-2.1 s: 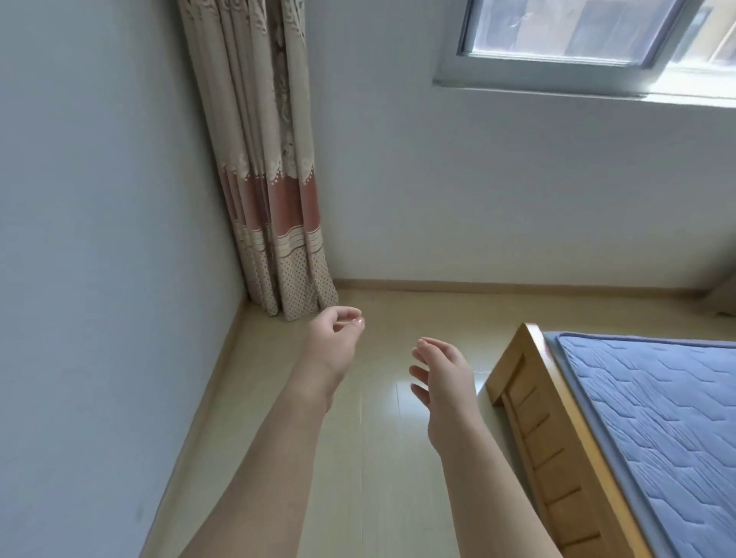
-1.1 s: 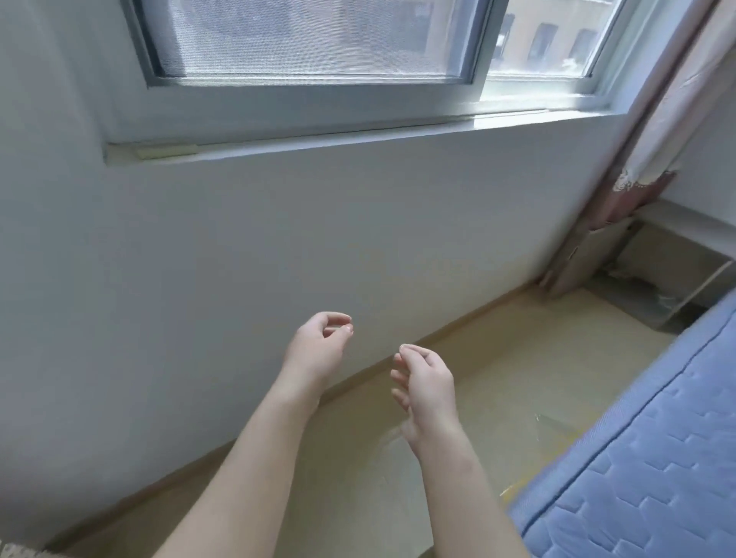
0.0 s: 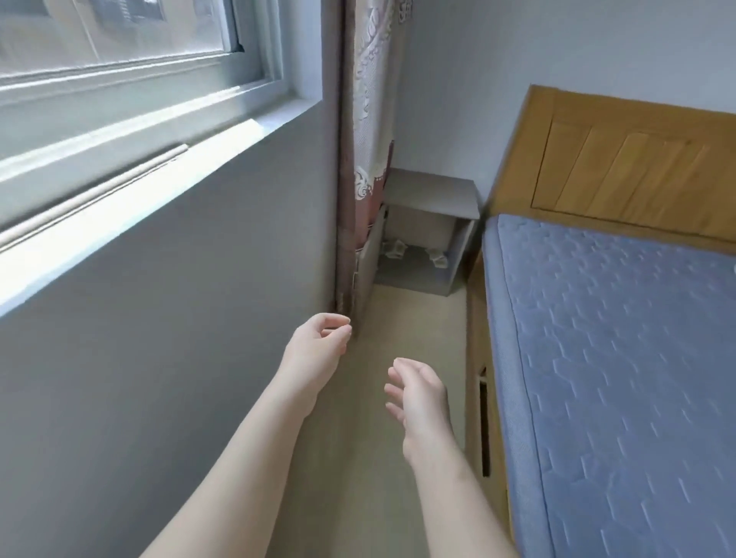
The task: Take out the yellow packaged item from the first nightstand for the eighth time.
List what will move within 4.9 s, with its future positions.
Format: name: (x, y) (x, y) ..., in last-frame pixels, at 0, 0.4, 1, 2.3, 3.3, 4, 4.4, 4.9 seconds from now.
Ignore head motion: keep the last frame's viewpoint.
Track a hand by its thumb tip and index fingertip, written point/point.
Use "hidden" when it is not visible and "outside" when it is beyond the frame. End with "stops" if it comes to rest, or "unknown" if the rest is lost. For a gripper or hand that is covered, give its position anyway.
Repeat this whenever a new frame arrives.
bunch of yellow and white packets: (438, 258) (438, 258) (438, 258) (438, 258) (435, 256) (399, 277) (399, 286) (398, 285)
left hand: (347, 325)/(355, 319) (416, 237)/(421, 233) (437, 189)/(439, 187) (401, 270)/(400, 269) (405, 282)/(400, 273) (390, 276)/(383, 271) (395, 291)/(388, 289) (400, 283)/(388, 284)
right hand: (397, 363)/(391, 361) (445, 256)/(445, 251) (452, 195)/(450, 194) (428, 270)/(429, 270) (430, 263)/(439, 258) (404, 281)/(398, 281) (403, 286)/(400, 286) (405, 289)/(397, 283)

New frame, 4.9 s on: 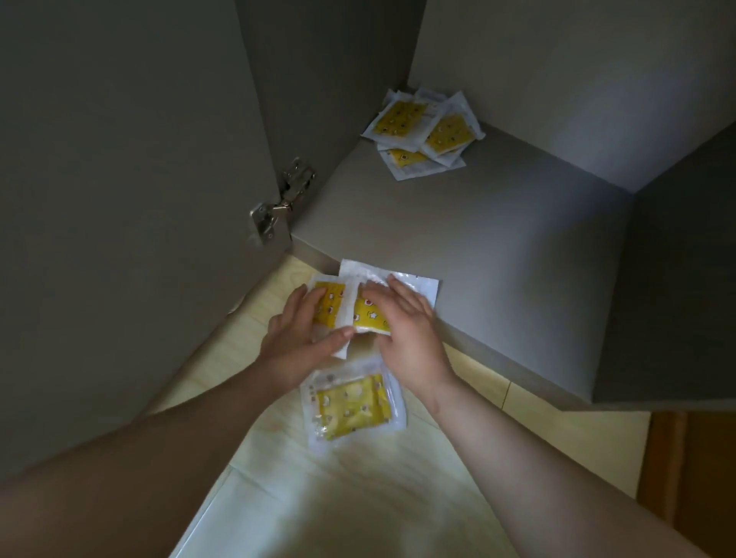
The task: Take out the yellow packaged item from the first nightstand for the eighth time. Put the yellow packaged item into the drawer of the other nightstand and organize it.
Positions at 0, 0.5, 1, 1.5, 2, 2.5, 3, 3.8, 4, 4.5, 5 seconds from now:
bunch of yellow and white packets: (359, 311) (343, 369) (341, 370) (349, 334) (351, 229) (353, 234) (353, 246) (371, 302) (365, 305) (345, 329) hidden
left hand: (352, 327)/(328, 281) (319, 414)/(340, 322) (302, 404)/(326, 354) (365, 319)/(374, 313) (361, 198)/(345, 214) (349, 210)/(336, 217) (351, 221)/(343, 230) (376, 281)/(380, 280) (372, 279)/(375, 277) (368, 260)/(391, 257) unknown
right hand: (387, 332)/(363, 291) (330, 463)/(348, 356) (368, 400)/(360, 387) (371, 315)/(361, 324) (411, 198)/(420, 171) (383, 169)/(405, 121) (398, 263)/(415, 218) (420, 290)/(424, 287) (404, 271)/(424, 280) (392, 297)/(438, 256) unknown

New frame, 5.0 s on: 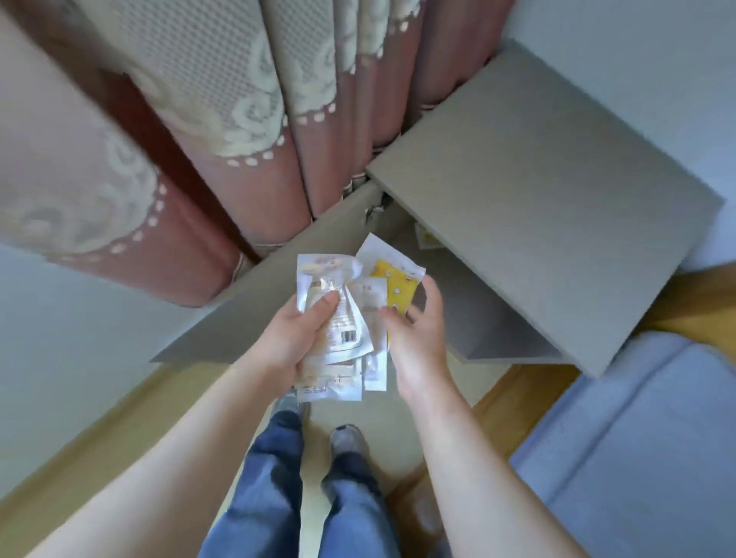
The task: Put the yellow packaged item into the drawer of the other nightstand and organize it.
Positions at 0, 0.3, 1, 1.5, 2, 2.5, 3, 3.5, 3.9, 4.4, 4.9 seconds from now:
bunch of yellow and white packets: (345, 322) (207, 357) hidden hidden hidden hidden hidden hidden hidden hidden hidden
left hand: (337, 293)/(346, 293) (160, 302)/(185, 289) unknown
right hand: (382, 308)/(415, 268) (263, 319)/(290, 236) unknown

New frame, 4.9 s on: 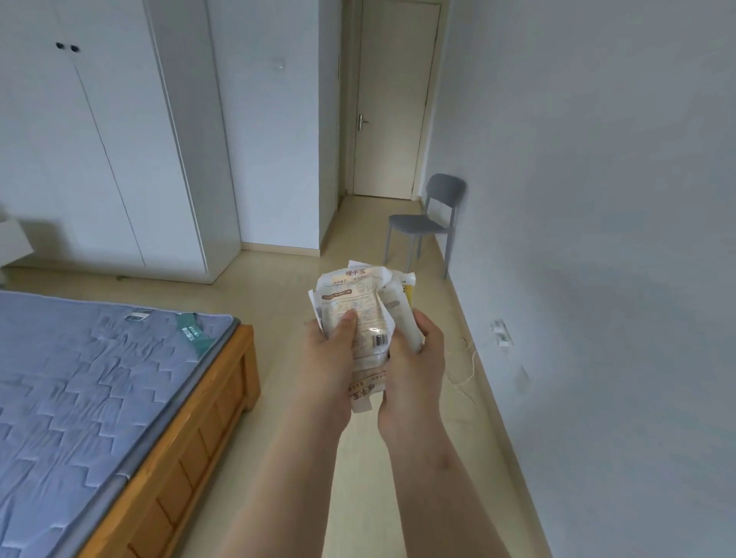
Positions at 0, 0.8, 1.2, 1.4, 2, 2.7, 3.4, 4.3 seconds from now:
bunch of yellow and white packets: (363, 322) (334, 174) (279, 162) (254, 146) (177, 140) (51, 138) outside outside
left hand: (352, 304)/(357, 300) (330, 174)/(333, 175) (274, 159)/(276, 162) (249, 144)/(250, 147) (170, 137)/(171, 137) (43, 138)/(39, 141) outside outside
right hand: (380, 317)/(398, 302) (341, 176)/(341, 169) (286, 162)/(283, 158) (261, 146)/(266, 140) (182, 138)/(182, 132) (60, 138)/(56, 130) outside outside

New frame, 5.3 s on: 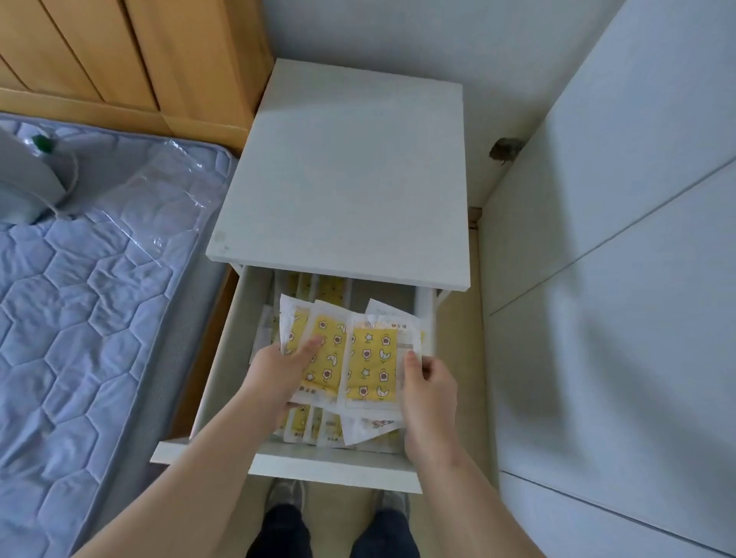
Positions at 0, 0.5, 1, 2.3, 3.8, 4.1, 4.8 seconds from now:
bunch of yellow and white packets: (354, 362) (348, 337) (356, 299) (374, 296) (364, 292) stops
left hand: (324, 331)/(326, 341) (341, 325)/(339, 328) (348, 285)/(322, 288) (363, 308)/(369, 285) (354, 300)/(351, 267) (362, 298)/(351, 270) (359, 309)/(350, 271)
right hand: (411, 347)/(400, 357) (370, 329)/(372, 329) (386, 292)/(382, 293) (406, 286)/(412, 267) (371, 301)/(385, 280) (377, 295)/(377, 273) (377, 297)/(393, 266)

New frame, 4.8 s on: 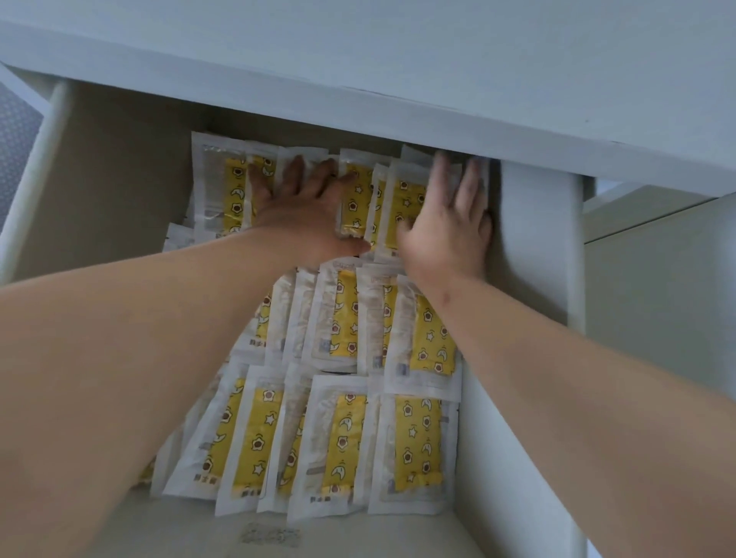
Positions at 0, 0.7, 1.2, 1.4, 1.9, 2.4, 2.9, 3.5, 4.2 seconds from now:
bunch of yellow and white packets: (385, 207) (361, 204) (353, 208) (373, 214) (392, 206) (381, 202) (365, 205) (381, 207) (348, 204)
left hand: (369, 238)/(353, 160) (324, 218)/(334, 165) (351, 243)/(338, 165) (377, 249)/(372, 176) (384, 193)/(382, 148) (359, 210)/(358, 144) (334, 218)/(317, 149) (358, 215)/(360, 162) (314, 221)/(302, 153)
right hand: (410, 214)/(449, 147) (357, 230)/(375, 181) (406, 211)/(425, 179) (432, 197)/(437, 166) (413, 207)/(425, 177) (424, 196)/(440, 172) (401, 201)/(411, 189) (415, 203)/(443, 187) (380, 196)/(426, 184)

